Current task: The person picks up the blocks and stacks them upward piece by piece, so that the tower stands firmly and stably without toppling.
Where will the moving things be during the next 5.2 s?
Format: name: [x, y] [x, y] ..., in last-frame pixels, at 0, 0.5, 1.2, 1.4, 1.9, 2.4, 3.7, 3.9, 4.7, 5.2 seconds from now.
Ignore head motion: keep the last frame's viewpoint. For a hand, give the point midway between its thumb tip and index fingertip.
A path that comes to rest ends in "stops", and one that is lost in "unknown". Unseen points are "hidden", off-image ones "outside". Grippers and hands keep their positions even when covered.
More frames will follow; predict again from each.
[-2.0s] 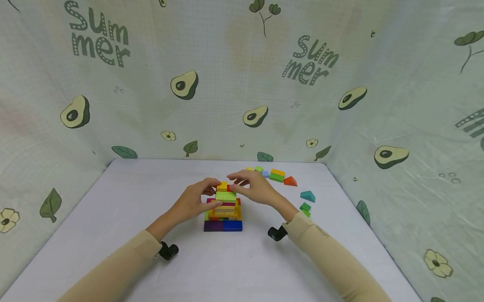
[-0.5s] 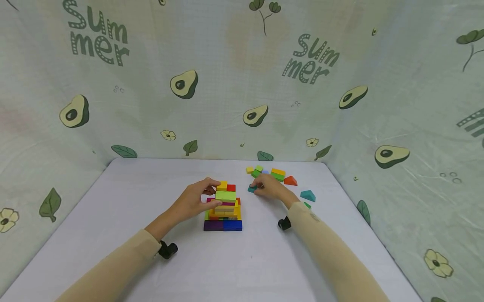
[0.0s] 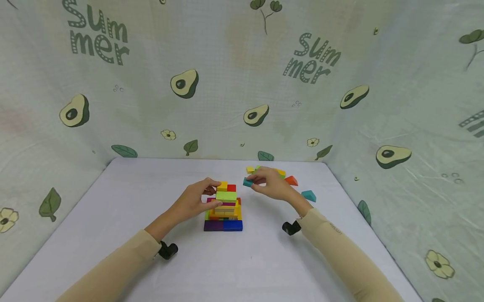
teal square block: [248, 183] [233, 187] stops
green square block: [256, 174] [256, 174] [256, 174] [256, 174] [256, 174] [256, 174] [255, 191] [255, 191] [230, 191] [226, 194]
right hand: [249, 186] [234, 190] [233, 190] [233, 191] [240, 182] [259, 178] [256, 192] [256, 192] [231, 194] [226, 198]

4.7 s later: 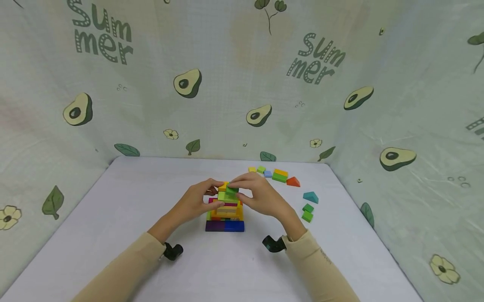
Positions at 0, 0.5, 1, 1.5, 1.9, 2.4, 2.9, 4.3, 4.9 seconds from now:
light blue square block: [268, 174] [268, 174] [268, 174] [268, 174] [268, 174] [268, 174] [268, 174] [267, 182] [255, 178]
right hand: [233, 194] [228, 198] [227, 200] [226, 200] [225, 199] [231, 194] [265, 175] [268, 186] [256, 181]

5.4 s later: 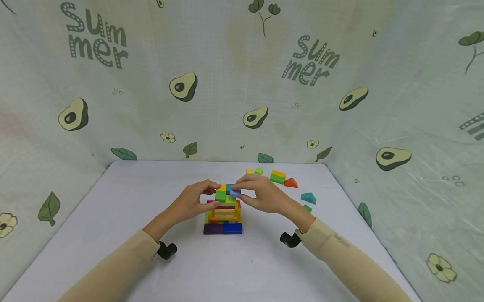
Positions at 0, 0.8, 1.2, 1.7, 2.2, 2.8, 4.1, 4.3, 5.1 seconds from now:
lime square block: [259, 171] [259, 171] [259, 171] [259, 171] [259, 172] [257, 180] [232, 182] [226, 185] [222, 186]
right hand: [236, 196] [233, 202] [235, 198] [258, 176] [260, 176] [261, 184] [233, 184] [227, 186] [224, 187]

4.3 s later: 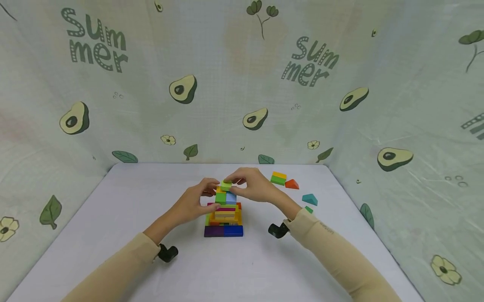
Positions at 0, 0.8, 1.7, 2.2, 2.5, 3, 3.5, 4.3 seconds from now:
yellow square block: [250, 173] [250, 173] [250, 173] [249, 176] [251, 181] [252, 187] [252, 190] [233, 186]
right hand: [227, 188] [224, 189] [256, 178] [251, 182] [253, 185] [254, 189] [254, 190] [235, 189]

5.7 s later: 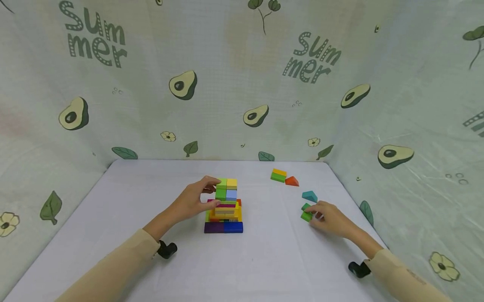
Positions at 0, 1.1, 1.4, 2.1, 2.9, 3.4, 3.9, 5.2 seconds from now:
green square block: [306, 216] [262, 201] [236, 192] [221, 191] stops
dark green square block: [306, 207] [306, 207] [306, 207] [306, 207] [306, 207] [306, 208] [306, 208] [261, 196]
right hand: [311, 220] [265, 205] [239, 196] [224, 198] [223, 197] [271, 195] [310, 210] [265, 199]

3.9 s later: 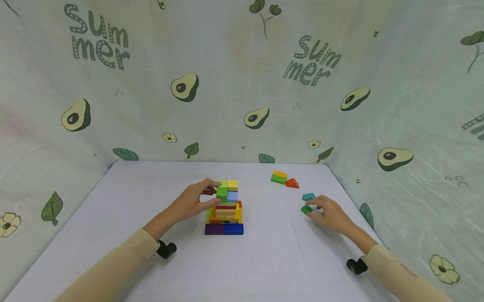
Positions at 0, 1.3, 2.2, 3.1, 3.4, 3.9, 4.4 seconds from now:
dark green square block: [306, 210] [262, 196] [232, 193] stops
right hand: [310, 211] [266, 200] [235, 199] [231, 195] [240, 188] [274, 180] [279, 184]

